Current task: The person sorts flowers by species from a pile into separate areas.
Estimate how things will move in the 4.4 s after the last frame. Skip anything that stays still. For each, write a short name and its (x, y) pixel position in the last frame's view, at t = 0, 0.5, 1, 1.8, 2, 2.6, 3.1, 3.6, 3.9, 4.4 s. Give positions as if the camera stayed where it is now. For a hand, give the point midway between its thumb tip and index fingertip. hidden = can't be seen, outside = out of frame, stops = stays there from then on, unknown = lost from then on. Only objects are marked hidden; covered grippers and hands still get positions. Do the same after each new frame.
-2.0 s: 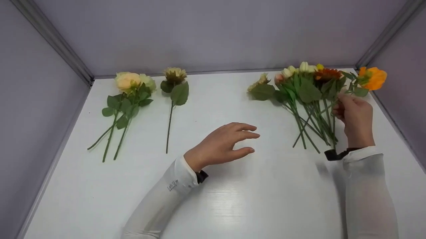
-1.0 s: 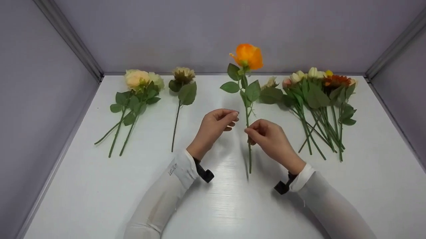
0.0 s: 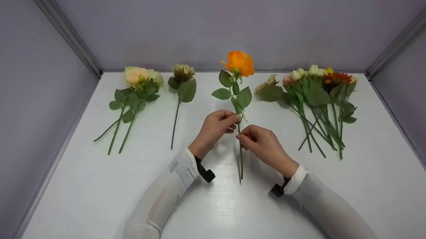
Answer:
orange rose: (237, 102) (196, 88) (120, 90) (122, 98) stops
left hand: (239, 116) (194, 102) (127, 100) (126, 109) (127, 98) (230, 107) (255, 132) (256, 142) stops
right hand: (239, 137) (243, 131) (243, 131) (242, 132) (243, 131) (264, 116) (314, 107) (317, 121) (315, 121) (319, 115)

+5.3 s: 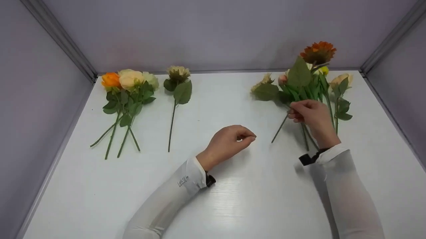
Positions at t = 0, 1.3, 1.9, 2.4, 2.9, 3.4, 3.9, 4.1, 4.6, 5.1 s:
red-orange sunflower: (300, 86) (262, 98) (191, 97) (185, 101) stops
peach rose: (337, 109) (337, 109) (337, 109) (337, 109) (337, 109) (337, 109) (337, 109) (337, 109) (336, 105) (346, 95)
left hand: (255, 138) (245, 138) (178, 125) (174, 129) (179, 122) (242, 128) (281, 144) (285, 151) (282, 153) (278, 147)
right hand: (290, 104) (257, 115) (256, 116) (256, 117) (258, 117) (294, 108) (340, 111) (339, 118) (336, 123) (336, 110)

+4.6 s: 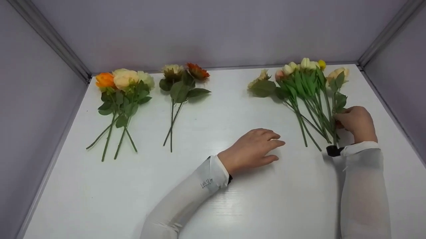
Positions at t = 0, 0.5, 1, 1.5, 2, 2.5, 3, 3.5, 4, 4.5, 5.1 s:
peach rose: (335, 102) (344, 90) (303, 85) (274, 91) (271, 93) (223, 90) (123, 94) (118, 106) stops
left hand: (280, 149) (276, 144) (268, 131) (260, 129) (259, 130) (214, 122) (135, 119) (126, 127) (125, 123) (201, 119) (274, 138)
right hand: (334, 118) (333, 104) (294, 99) (267, 108) (263, 110) (260, 111) (257, 113) (257, 113) (257, 113) (270, 108) (333, 112)

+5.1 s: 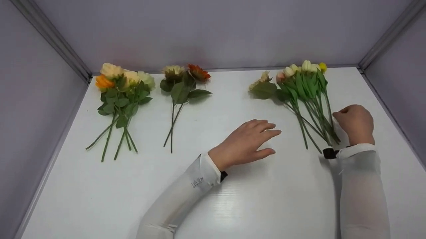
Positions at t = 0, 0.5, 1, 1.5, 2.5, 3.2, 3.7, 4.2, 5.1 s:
yellow tulip: (328, 100) (327, 99) (333, 88) (256, 92) (233, 112) (240, 112) stops
left hand: (275, 141) (274, 143) (269, 135) (246, 108) (233, 108) (240, 110) (241, 109) (237, 102) (248, 135)
right hand: (334, 115) (333, 121) (330, 108) (268, 119) (254, 129) (291, 103) (305, 98) (327, 93) (325, 123)

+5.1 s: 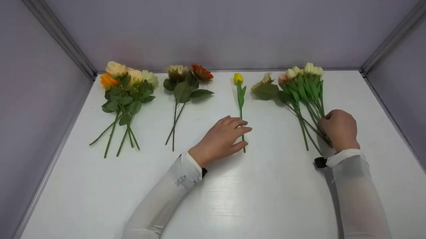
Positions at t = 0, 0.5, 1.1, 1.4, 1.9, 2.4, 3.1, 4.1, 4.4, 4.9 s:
white tulip: (319, 103) (320, 102) (268, 95) (241, 110) (238, 116) (228, 111) stops
left hand: (249, 135) (249, 132) (245, 122) (242, 117) (240, 120) (230, 112) (230, 111) (240, 110) (257, 127) (284, 149)
right hand: (326, 125) (326, 118) (272, 119) (249, 134) (243, 139) (252, 129) (254, 128) (280, 114) (308, 105) (328, 117)

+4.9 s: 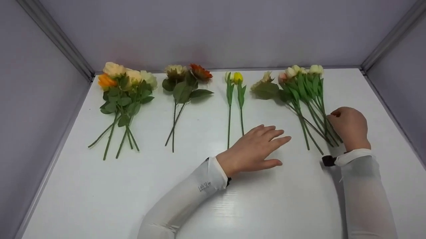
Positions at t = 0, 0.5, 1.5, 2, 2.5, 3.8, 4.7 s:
white tulip: (323, 103) (322, 102) (333, 101) (339, 97) (257, 103) (226, 102) (224, 107)
left hand: (285, 149) (284, 151) (276, 143) (272, 137) (255, 113) (228, 100) (224, 105)
right hand: (329, 116) (327, 120) (341, 113) (347, 112) (276, 122) (257, 127) (261, 125)

